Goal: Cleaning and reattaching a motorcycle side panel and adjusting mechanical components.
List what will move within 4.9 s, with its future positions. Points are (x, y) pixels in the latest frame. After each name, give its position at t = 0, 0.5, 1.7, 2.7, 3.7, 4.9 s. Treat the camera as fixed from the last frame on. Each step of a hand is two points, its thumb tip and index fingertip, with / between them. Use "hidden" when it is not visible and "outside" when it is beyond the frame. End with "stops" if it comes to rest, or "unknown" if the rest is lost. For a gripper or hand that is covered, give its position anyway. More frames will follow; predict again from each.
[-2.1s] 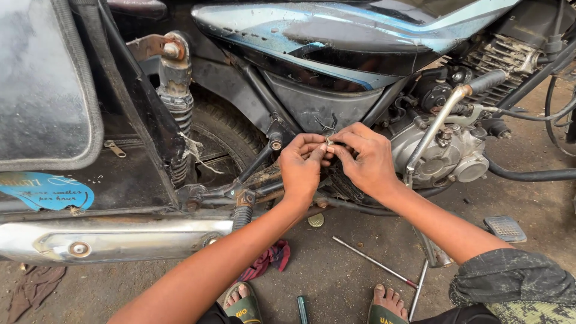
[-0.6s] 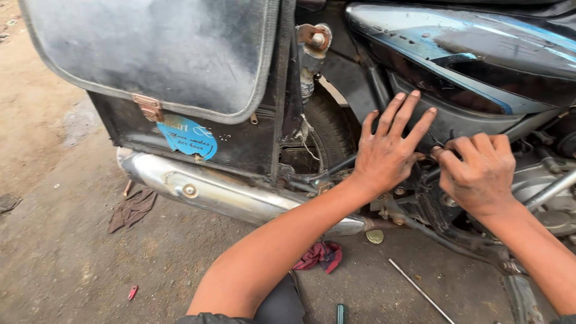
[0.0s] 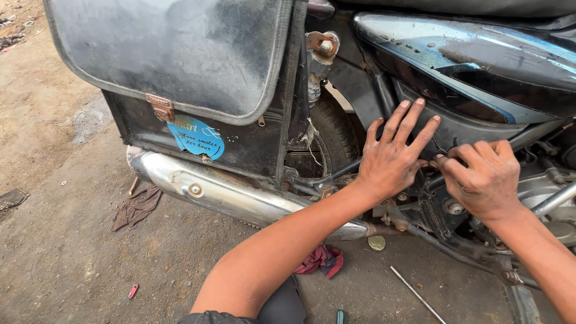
black and blue motorcycle side panel: (486, 74) (490, 86) (478, 86) (483, 84) (494, 81) (515, 92)
small metal screw with washer: (439, 158) (446, 168) (432, 171) (435, 164) hidden hidden
left hand: (421, 164)/(438, 119) (435, 172)/(479, 110) (436, 171)/(471, 122) (423, 168)/(469, 126) (423, 169)/(454, 140) (446, 195)/(469, 162)
right hand: (439, 160)/(449, 164) (449, 167)/(465, 180) (432, 172)/(443, 171) (436, 168)/(439, 170) (442, 165)/(457, 169) (451, 179)/(446, 168)

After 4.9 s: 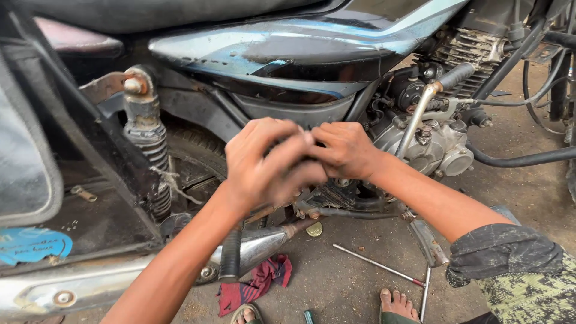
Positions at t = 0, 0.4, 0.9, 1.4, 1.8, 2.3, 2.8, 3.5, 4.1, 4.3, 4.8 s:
left hand: (311, 176)/(308, 142) (290, 169)/(281, 194) (271, 220)/(270, 231) (292, 185)/(298, 202) (288, 174)/(302, 185) (284, 158)/(295, 161) (292, 139)/(289, 143) (297, 129)/(299, 122) stops
right hand: (318, 154)/(309, 147) (311, 155)/(304, 153) (310, 156)/(297, 151) (309, 152)/(301, 150) (310, 152)/(304, 149) (306, 159)/(304, 151) (314, 149)/(306, 146) (322, 152)/(316, 152) (320, 153)/(321, 153) (314, 147)/(320, 145) (320, 146)/(321, 144)

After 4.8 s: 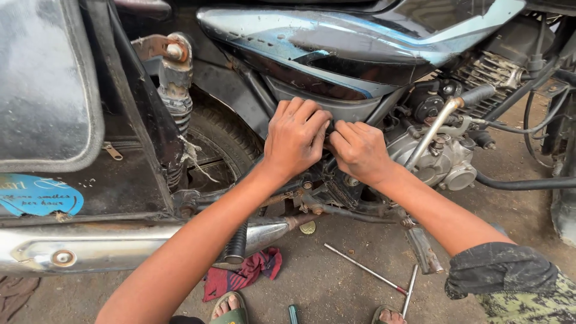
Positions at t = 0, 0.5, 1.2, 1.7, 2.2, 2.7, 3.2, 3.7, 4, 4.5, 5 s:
black and blue motorcycle side panel: (342, 56) (349, 56) (353, 59) (343, 63) (342, 63) (339, 68) (332, 76) (359, 58) (343, 69) (319, 58) (314, 60)
left hand: (326, 125)/(327, 118) (322, 132)/(329, 113) (323, 124)/(331, 86) (332, 130)/(335, 87) (332, 131)/(340, 90) (435, 85)/(460, 45) (458, 59)/(481, 13) (391, 78)/(401, 35) (302, 76)/(297, 29) (274, 69)/(255, 26) (308, 148)/(316, 86)
right hand: (339, 142)/(340, 141) (340, 155)/(335, 151) (381, 97)/(373, 113) (485, 10)/(487, 3) (501, 14)/(495, 7) (497, 17)/(497, 9) (496, 30)/(494, 15) (489, 25)/(529, 13) (361, 53)/(364, 50) (326, 116)/(321, 118) (320, 148)/(332, 150)

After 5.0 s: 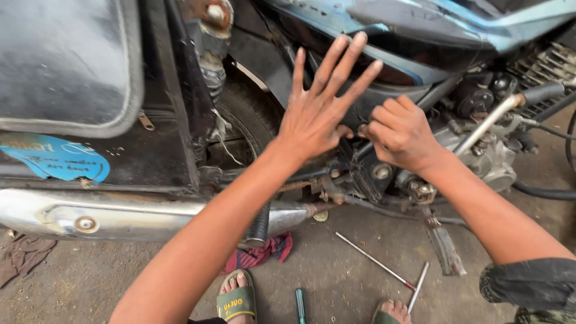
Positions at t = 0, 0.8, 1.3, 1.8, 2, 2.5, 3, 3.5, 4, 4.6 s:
left hand: (351, 134)/(379, 67) (350, 142)/(391, 79) (347, 138)/(387, 80) (347, 139)/(386, 84) (345, 136)/(385, 86) (345, 142)/(386, 91) (351, 140)/(388, 89) (354, 143)/(377, 99) stops
right hand: (365, 136)/(380, 139) (382, 136)/(373, 130) (372, 141)/(366, 141) (374, 138)/(371, 145) (362, 139)/(366, 148) (371, 135)/(368, 135) (373, 143)/(375, 139) (368, 140)/(381, 144) (368, 143)/(378, 143) (361, 139)/(370, 137)

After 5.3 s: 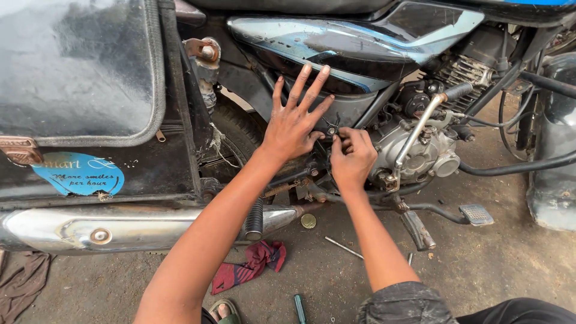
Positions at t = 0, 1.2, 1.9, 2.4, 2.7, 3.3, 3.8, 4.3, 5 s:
black and blue motorcycle side panel: (342, 58) (347, 63) (347, 64) (351, 58) (354, 62) (354, 63) (350, 63) stops

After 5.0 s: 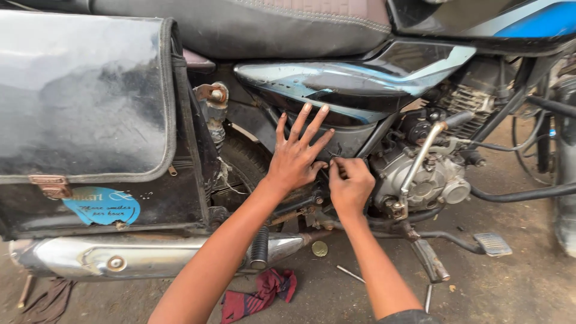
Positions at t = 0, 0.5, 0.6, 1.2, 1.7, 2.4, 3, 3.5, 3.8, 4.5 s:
right hand: (339, 158)/(342, 156) (335, 162)/(339, 161) (337, 162)/(341, 159) (331, 162)/(334, 160) (338, 169)/(335, 162) (337, 162)/(342, 157) (339, 165)/(340, 159) (331, 167)/(333, 163) (337, 164)/(340, 161) (332, 168)/(333, 163)

